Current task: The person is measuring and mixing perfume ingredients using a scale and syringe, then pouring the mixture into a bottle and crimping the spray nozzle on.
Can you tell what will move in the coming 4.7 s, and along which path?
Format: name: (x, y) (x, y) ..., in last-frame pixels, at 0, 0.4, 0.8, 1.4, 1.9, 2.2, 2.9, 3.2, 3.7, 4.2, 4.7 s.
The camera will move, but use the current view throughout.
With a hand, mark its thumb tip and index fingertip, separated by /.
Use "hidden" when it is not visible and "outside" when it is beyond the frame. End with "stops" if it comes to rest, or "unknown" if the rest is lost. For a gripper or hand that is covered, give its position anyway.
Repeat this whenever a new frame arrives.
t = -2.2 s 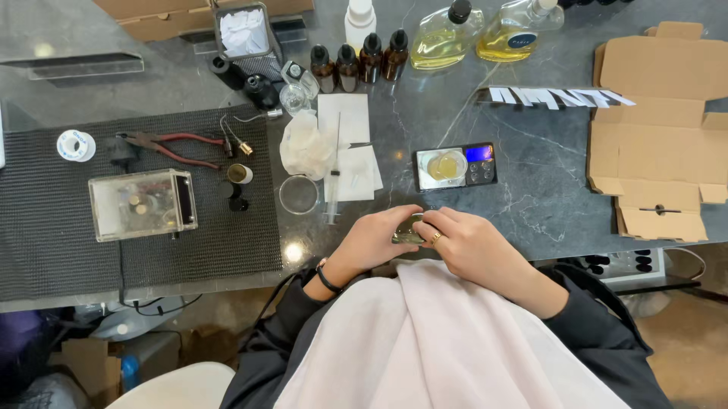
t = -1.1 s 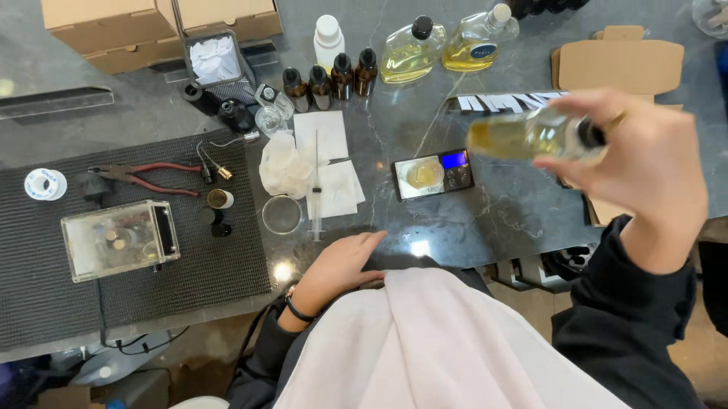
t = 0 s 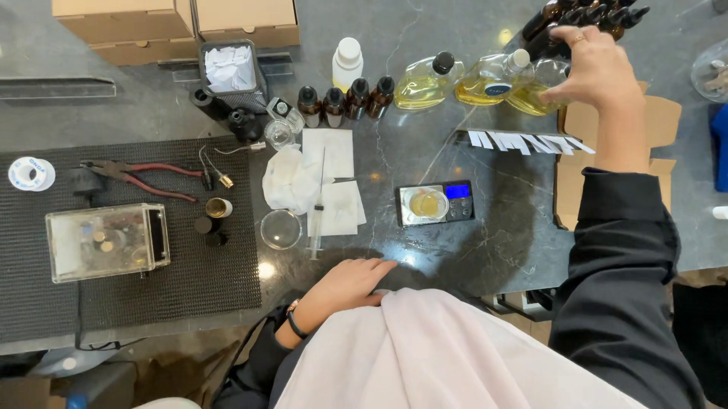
glass bottle of yellow oil with blue label: (490, 81) (485, 83) (448, 153) (378, 280) (390, 270) (404, 265) (406, 267) (406, 267) (406, 267) (408, 264) (451, 270)
small silver screw cap: (520, 58) hidden hidden hidden hidden (481, 237) (509, 216) (515, 220) stops
clear plastic syringe with long needle: (316, 224) (316, 224) (316, 224) (316, 224) (316, 224) (316, 224) (321, 223) (423, 273) (578, 282) (516, 286) (607, 297)
left hand: (384, 296)/(395, 263) (382, 297)/(394, 265) (393, 285)/(402, 264) (397, 297)/(390, 255) (394, 283)/(390, 243) (386, 282)/(387, 241) (326, 240)/(313, 231) (429, 300)/(406, 259) (411, 295)/(386, 241) (420, 284)/(409, 247) (460, 288)/(451, 248)
right hand: (541, 100)/(553, 31) (502, 97)/(495, 55) unknown

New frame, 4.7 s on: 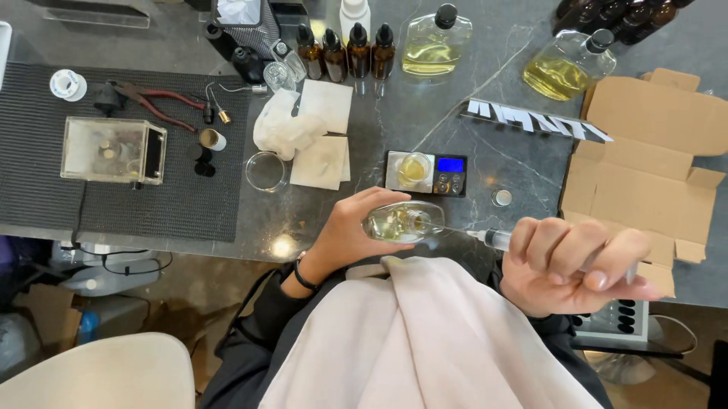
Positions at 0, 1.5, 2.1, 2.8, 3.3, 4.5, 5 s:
glass bottle of yellow oil with blue label: (404, 222) (410, 233) (384, 217) (387, 216) (404, 224) (375, 224) (381, 221)
clear plastic syringe with long needle: (540, 250) (479, 239) (507, 172) (533, 193) (468, 217) (470, 163) (502, 174)
left hand: (413, 246)/(408, 200) (416, 254)/(415, 206) (393, 240)/(382, 201) (395, 244)/(386, 201) (408, 252)/(407, 205) (386, 245)/(371, 207) (393, 245)/(380, 205)
right hand: (649, 287)/(590, 278) (571, 266)/(489, 269) (598, 193)/(527, 198) (634, 197)/(597, 197) (529, 221)/(476, 231) (520, 149)/(485, 169) (591, 186)/(546, 180)

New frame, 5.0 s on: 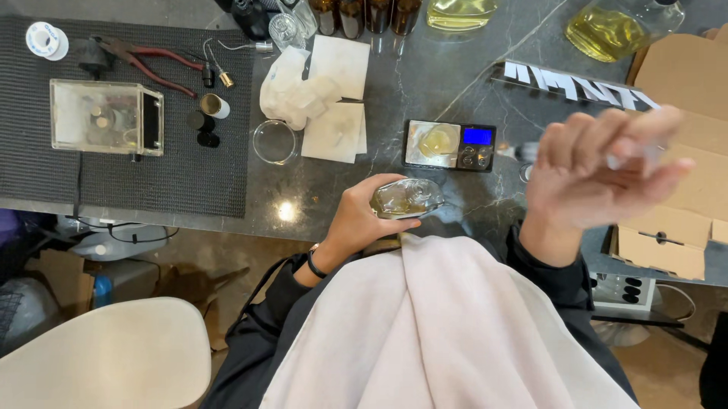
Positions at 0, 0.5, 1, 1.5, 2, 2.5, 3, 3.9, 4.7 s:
glass bottle of yellow oil with blue label: (406, 199) (434, 213) (434, 215) (399, 202) (401, 202) (427, 204) (438, 211) (404, 208) (419, 200)
clear plastic syringe with long needle: (565, 155) (528, 213) (547, 209) (556, 154) (534, 140) (566, 207) (528, 196) (544, 145) (601, 211)
left hand: (418, 225)/(404, 181) (438, 240)/(435, 192) (438, 241)/(436, 197) (410, 225)/(398, 185) (412, 228)/(398, 184) (434, 231)/(427, 183) (440, 241)/(440, 191) (414, 233)/(403, 189) (427, 227)/(418, 181)
right hand: (680, 173)/(617, 162) (602, 223)/(537, 232) (657, 215)/(572, 219) (656, 177)/(572, 181) (611, 129)/(568, 139) (677, 218)/(616, 221) (609, 187)/(544, 205) (618, 134)/(563, 154) (720, 234)/(663, 240)

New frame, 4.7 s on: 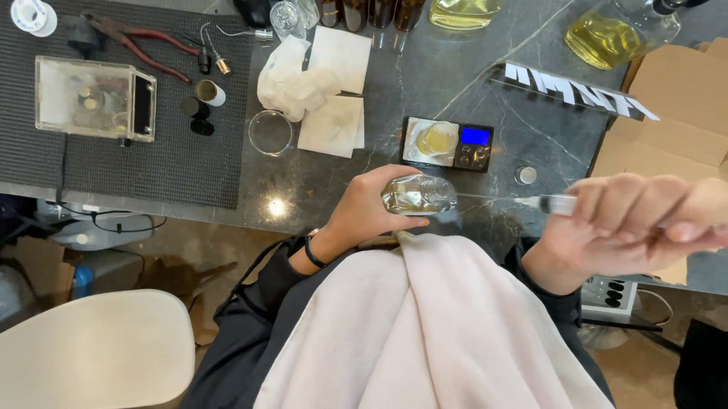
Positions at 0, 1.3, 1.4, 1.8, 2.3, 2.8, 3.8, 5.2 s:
glass bottle of yellow oil with blue label: (419, 195) (400, 204) (401, 205) (403, 201) (421, 195) (432, 206) (405, 202) (430, 206)
clear plastic syringe with long needle: (603, 210) (543, 141) (536, 137) (545, 139) (571, 195) (521, 198) (533, 141) (563, 201)
left hand: (426, 223)/(418, 176) (409, 230)/(400, 187) (409, 231)/(400, 187) (413, 227)/(403, 184) (428, 224)/(422, 175) (436, 234)/(436, 185) (412, 229)/(404, 183) (433, 235)/(433, 186)
right hand: (719, 235)/(663, 240) (629, 132)/(563, 152) (608, 120)/(554, 140) (625, 123)/(587, 128) (691, 206)/(629, 206) (613, 198)/(542, 203) (596, 121)/(565, 133) (687, 211)/(609, 209)

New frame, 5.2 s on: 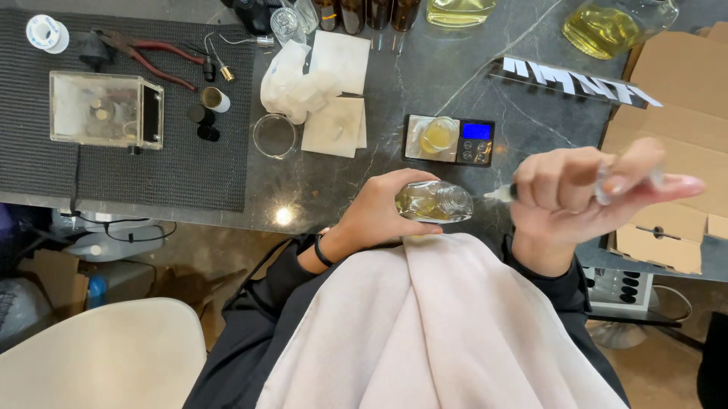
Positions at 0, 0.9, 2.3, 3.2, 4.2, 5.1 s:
glass bottle of yellow oil with blue label: (433, 202) (406, 196) (422, 199) (406, 194) (425, 207) (406, 200)
clear plastic syringe with long needle: (563, 187) (539, 133) (605, 178) (570, 159) (560, 188) (537, 139)
left hand: (437, 230)/(435, 182) (414, 222)/(404, 179) (427, 226)/(423, 182) (416, 220)/(406, 178) (429, 234)/(425, 187) (415, 226)/(406, 183)
right hand: (689, 190)/(609, 192) (611, 117)/(574, 120) outside/(646, 200) (683, 176)/(621, 170) (681, 189)/(609, 190) (615, 131)/(571, 130)

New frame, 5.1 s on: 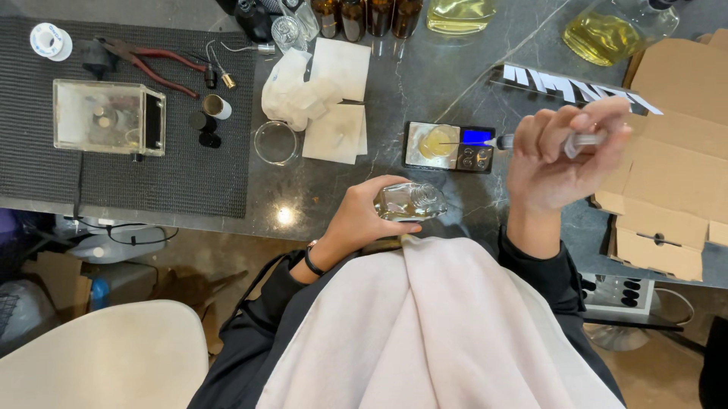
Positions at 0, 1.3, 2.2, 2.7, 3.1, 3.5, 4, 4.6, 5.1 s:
glass bottle of yellow oil with blue label: (408, 202) (433, 208) (402, 199) (416, 195) (435, 208) (433, 212) (408, 206) (411, 202) (432, 200)
clear plastic syringe with long needle: (541, 142) (570, 203) (533, 145) (613, 207) (522, 199) (532, 200) (567, 152) (563, 154) (552, 194)
left hand: (418, 229)/(409, 185) (437, 236)/(434, 189) (411, 225)/(401, 183) (425, 222)/(416, 177) (439, 237)/(436, 189) (437, 239)/(434, 192) (416, 232)/(408, 189) (420, 229)/(410, 185) (437, 229)/(432, 180)
right hand: (621, 135)/(577, 134) (700, 213)/(612, 213) (596, 124)/(563, 137) outside/(685, 236) (596, 199)/(539, 207) (626, 200)/(561, 203) (673, 172)/(595, 159) (666, 165)/(613, 148) (664, 206)/(601, 208)

